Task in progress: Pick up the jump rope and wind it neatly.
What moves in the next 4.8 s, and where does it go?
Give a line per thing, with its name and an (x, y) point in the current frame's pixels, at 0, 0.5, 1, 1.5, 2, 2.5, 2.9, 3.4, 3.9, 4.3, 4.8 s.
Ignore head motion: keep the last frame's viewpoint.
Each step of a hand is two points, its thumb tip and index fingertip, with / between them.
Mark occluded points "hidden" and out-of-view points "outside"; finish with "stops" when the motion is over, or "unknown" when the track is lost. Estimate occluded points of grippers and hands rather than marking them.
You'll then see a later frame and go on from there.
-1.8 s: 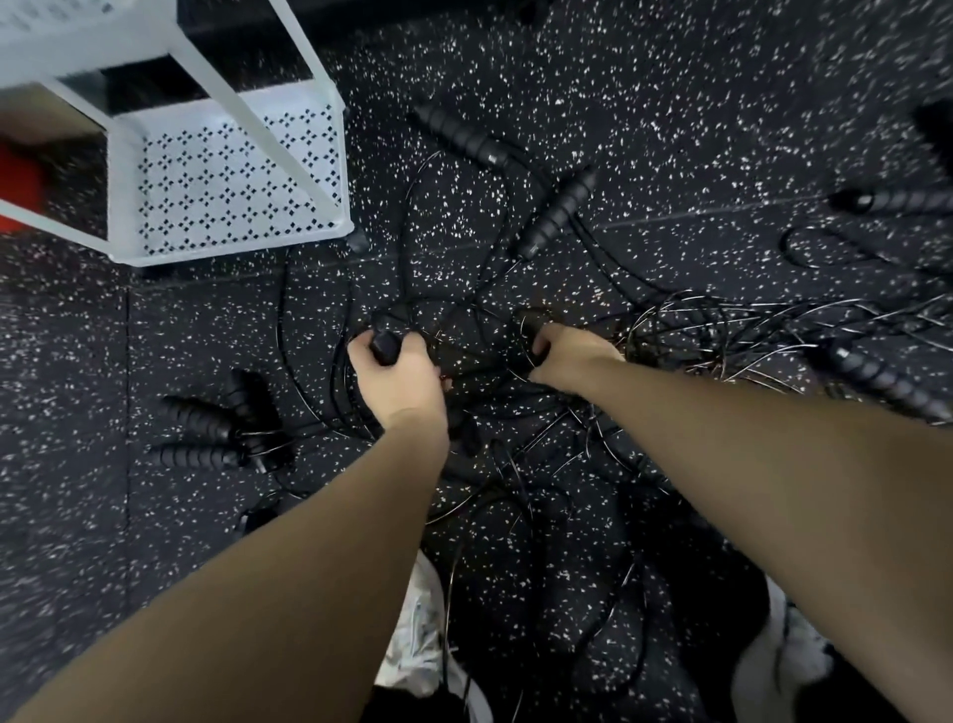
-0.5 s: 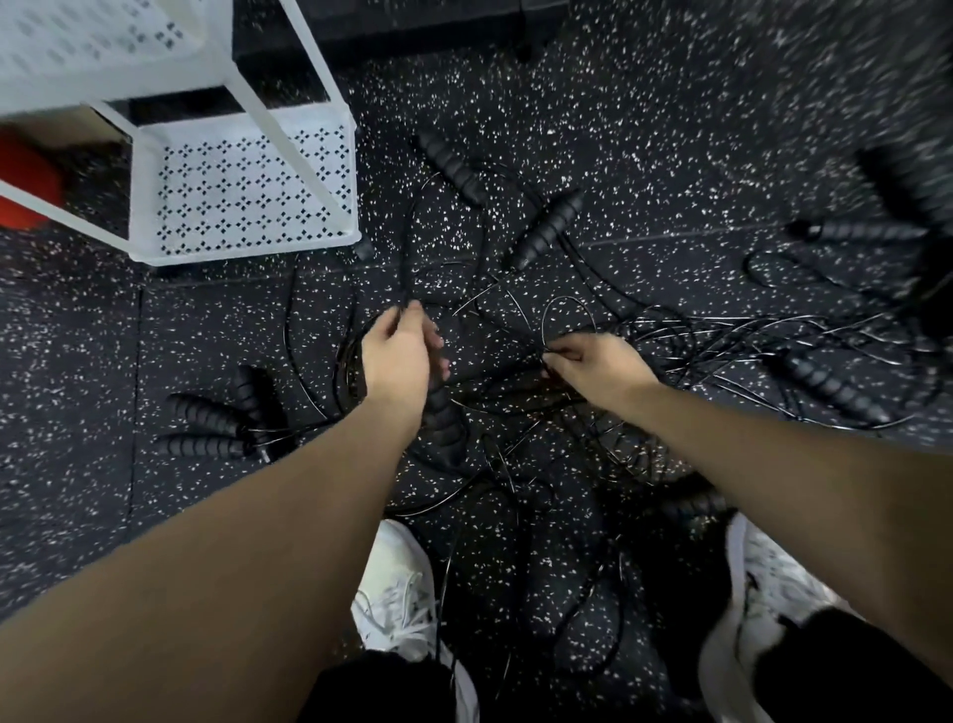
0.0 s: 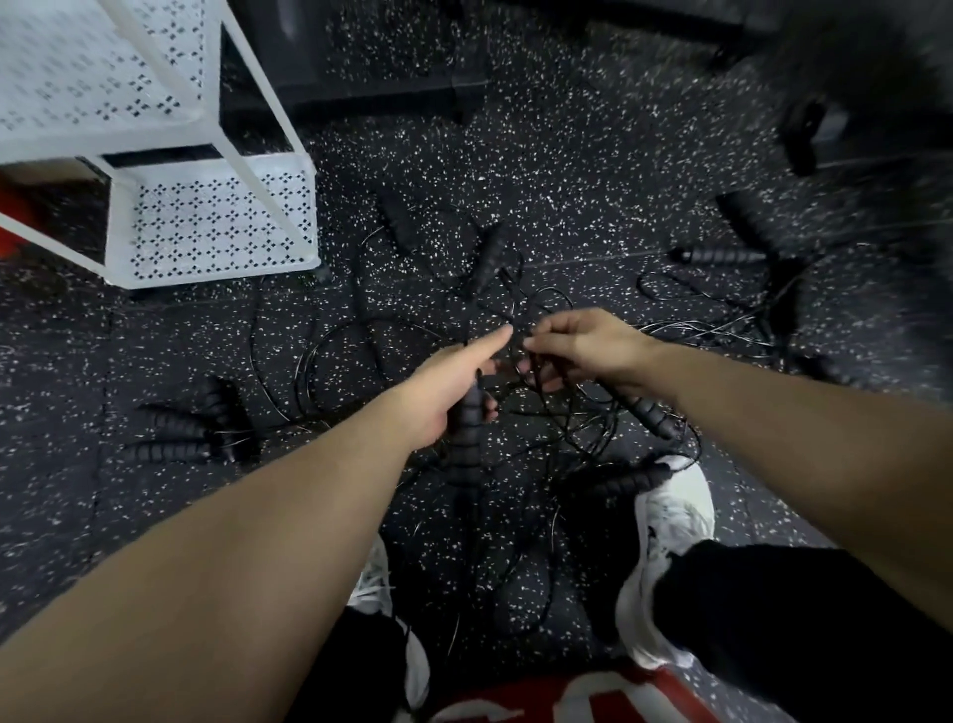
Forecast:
black jump rope with ribbed foam handles: (469, 425) (500, 428) (452, 449) (456, 487) (430, 489) (497, 497) (537, 495) (563, 498) outside outside hidden
left hand: (517, 329)/(507, 354) (480, 337)/(488, 341) (436, 352)/(437, 351) (447, 387)/(459, 391) (408, 361)/(415, 373) (539, 374)/(508, 331) (588, 360)/(587, 385) (514, 441)/(518, 464) (515, 492)/(531, 504) (487, 547)/(470, 537) (619, 638)/(580, 503)
right hand: (525, 346)/(523, 351) (564, 320)/(545, 342) (660, 261)/(643, 303) (650, 282)/(634, 348) (632, 144)/(603, 242) outside/(747, 85) (766, 154)/(606, 256) (748, 267)/(706, 337) unknown

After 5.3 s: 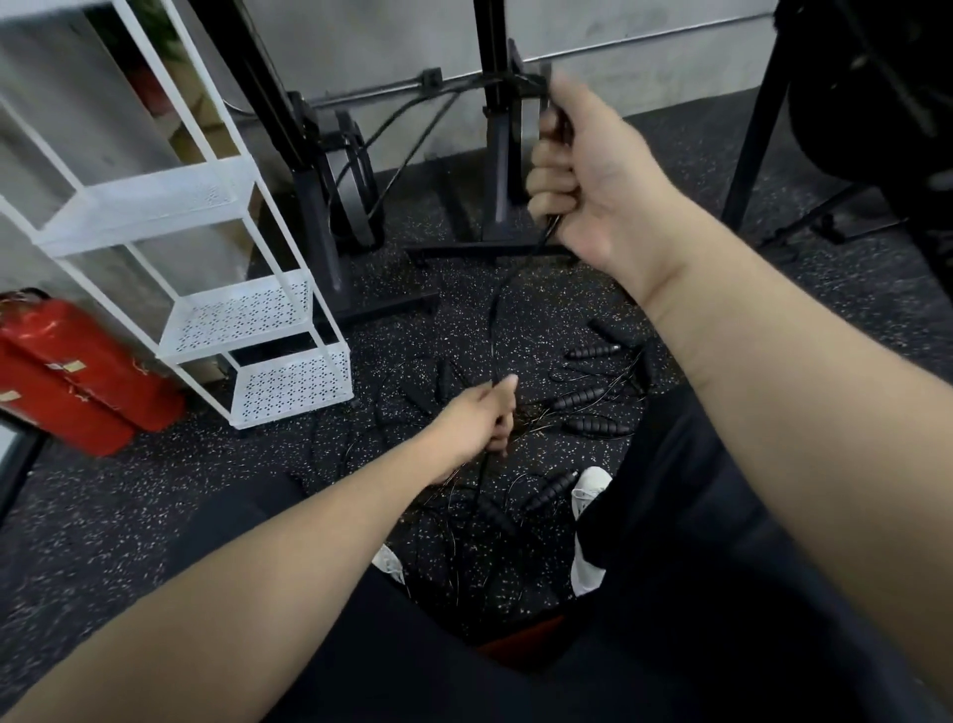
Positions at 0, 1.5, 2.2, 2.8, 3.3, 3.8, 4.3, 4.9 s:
black jump rope with ribbed foam handles: (496, 313) (509, 339) (515, 320) (513, 383) (482, 433) (484, 424) (491, 321) (452, 255)
left hand: (516, 377)/(506, 424) (511, 378)/(522, 405) (441, 218)/(486, 247) (522, 398)/(532, 415) (477, 332)/(490, 354) (476, 289)/(498, 297) (519, 350)/(512, 344) (493, 308)/(485, 285)
right hand: (544, 83)/(553, 128) (560, 173)/(566, 214) (494, 340)/(512, 392) (566, 220)/(576, 269) (450, 373)/(458, 356) (463, 377)/(468, 366) (477, 262)/(495, 263) (512, 212)/(483, 263)

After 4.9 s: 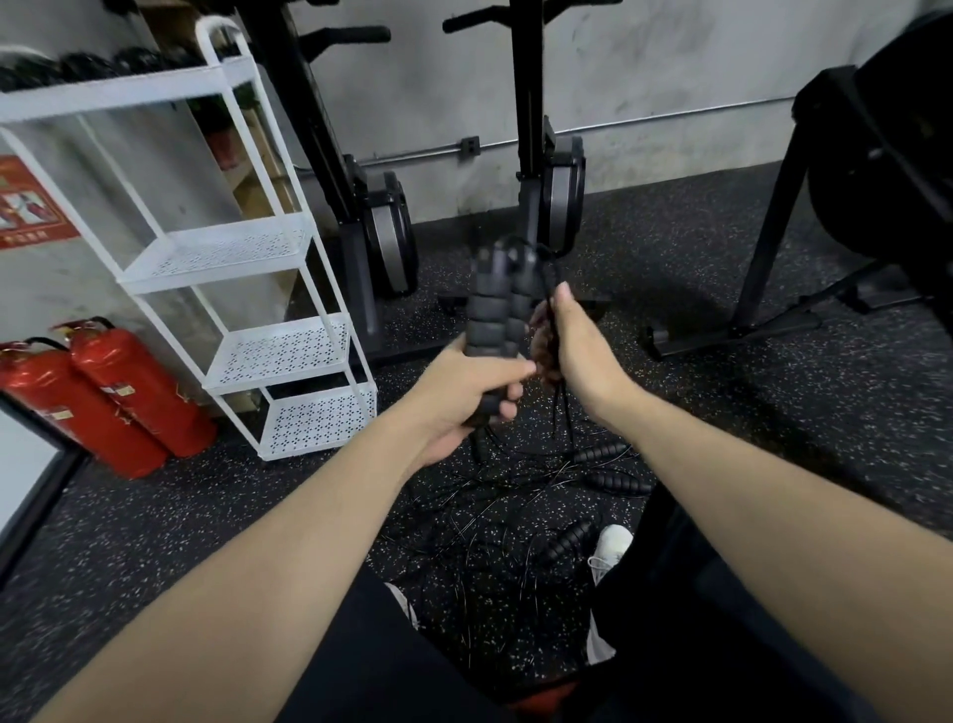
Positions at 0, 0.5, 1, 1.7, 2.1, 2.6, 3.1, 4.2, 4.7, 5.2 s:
black jump rope with ribbed foam handles: (499, 321) (422, 349) (489, 424) (525, 382) (455, 369) (496, 455) (544, 473) (454, 420) (486, 473) (546, 492)
left hand: (534, 370)/(527, 348) (469, 348)/(433, 353) (481, 438)/(479, 403) (510, 430)/(486, 349) (455, 398)/(438, 355) (471, 466)/(476, 437) (522, 525)/(520, 481) (450, 431)/(431, 420) (488, 480)/(484, 458) (508, 522)/(513, 475)
right hand: (555, 286)/(526, 327) (486, 454)/(489, 446) (505, 438)/(506, 431) (519, 369)/(531, 378) (491, 449)/(496, 448) (487, 461)/(492, 450) (510, 457)/(518, 460) (505, 473)/(506, 464) (491, 473)/(487, 464) (496, 455)/(505, 440)

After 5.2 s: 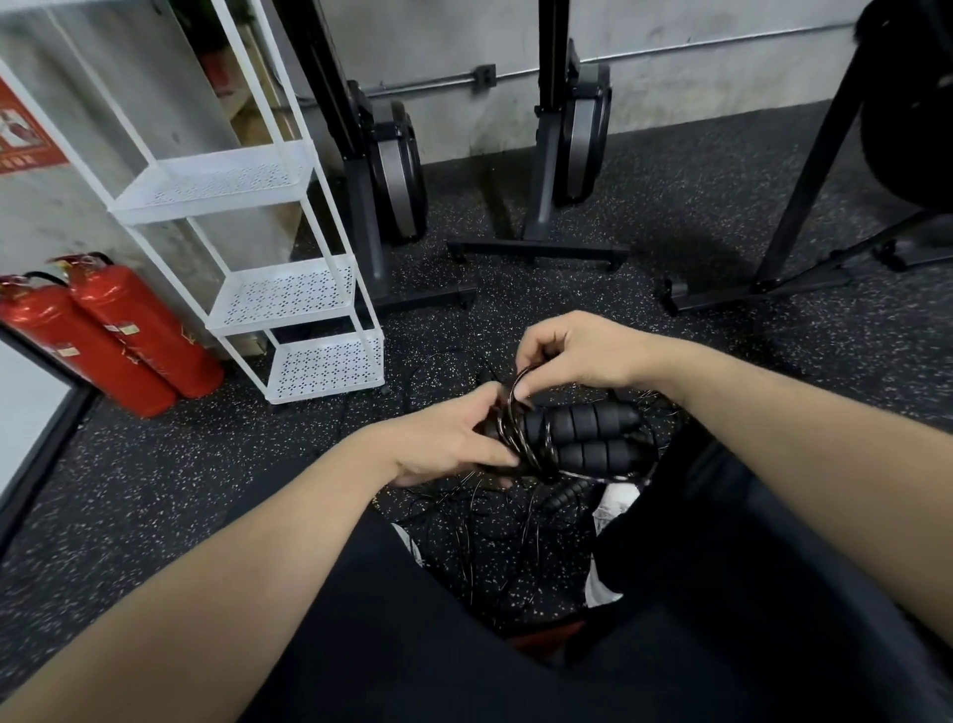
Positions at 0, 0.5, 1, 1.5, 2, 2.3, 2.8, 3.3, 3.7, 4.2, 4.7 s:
black jump rope with ribbed foam handles: (558, 438) (534, 363) (457, 349) (511, 425) (543, 419) (519, 384) (475, 383) (458, 378) (461, 378) (465, 406) (520, 452)
left hand: (517, 467)/(524, 421) (498, 405)/(500, 344) (447, 379)/(436, 343) (486, 443)/(497, 400) (497, 470)/(526, 410) (499, 438)/(507, 381) (471, 419)/(458, 378) (463, 421)/(447, 374) (461, 421)/(438, 382) (441, 449)/(435, 399) (476, 462)/(495, 427)
right hand: (508, 398)/(518, 383) (524, 398)/(533, 414) (518, 393)/(529, 407) (527, 402)/(532, 388) (525, 379)/(539, 368) (524, 373)/(519, 387) (516, 401)/(521, 409) (521, 408)/(519, 425) (510, 412)/(524, 427) (502, 432)/(508, 447) (495, 429)/(503, 435)

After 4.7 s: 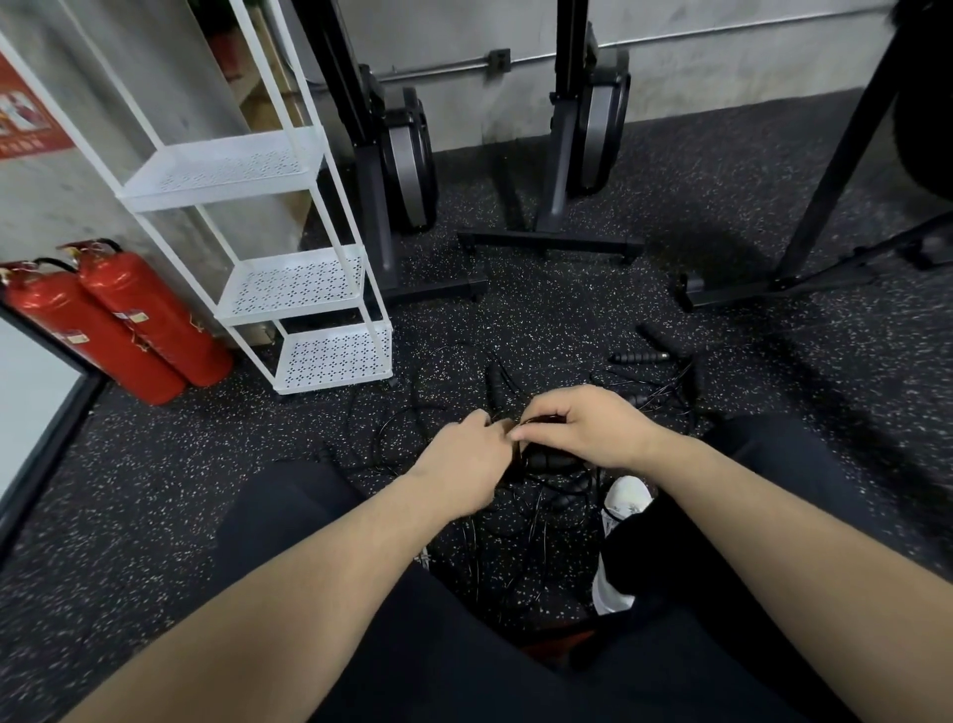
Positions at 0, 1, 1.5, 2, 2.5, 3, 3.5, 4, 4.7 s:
black jump rope with ribbed foam handles: (533, 455) (565, 448) (459, 374) (442, 376) (503, 422) (549, 461) (559, 443) (506, 393) (474, 404)
left hand: (487, 463)/(507, 427) (557, 474)/(560, 380) (491, 399)/(441, 361) (474, 404)/(432, 386) (538, 444)/(500, 401) (543, 482)/(547, 436) (565, 480)/(565, 389) (521, 400)/(513, 380) (471, 381)/(500, 389)
right hand: (508, 432)/(516, 437) (550, 415)/(557, 420) (551, 404)/(542, 394) (553, 391)/(540, 381) (513, 412)/(519, 417) (530, 408)/(546, 412) (541, 425)/(549, 441) (586, 347)/(568, 375) (521, 381)/(510, 327)

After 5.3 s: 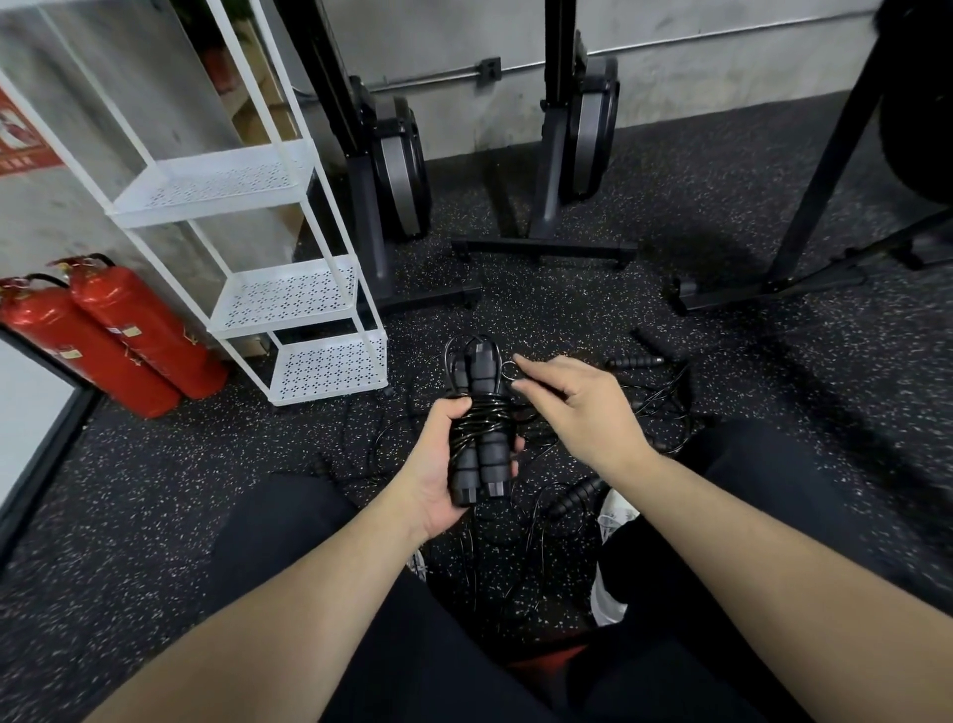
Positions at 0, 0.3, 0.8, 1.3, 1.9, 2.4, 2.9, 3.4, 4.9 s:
black jump rope with ribbed foam handles: (481, 420) (479, 426) (492, 432) (497, 435) (488, 432) (485, 436) (492, 444) (494, 452) (491, 466)
left hand: (476, 399)/(512, 406) (475, 405)/(512, 414) (479, 414)/(506, 425) (482, 398)/(503, 402) (474, 374)/(483, 369) (481, 391)/(487, 397) (508, 416)/(493, 412) (507, 402)/(513, 414) (510, 422)/(502, 418)
right hand: (519, 383)/(515, 353) (518, 385)/(514, 359) (526, 384)/(514, 359) (514, 391)/(504, 362) (507, 397)/(498, 362) (505, 397)/(496, 370) (516, 409)/(518, 403) (533, 385)/(530, 378) (519, 417)/(510, 412)

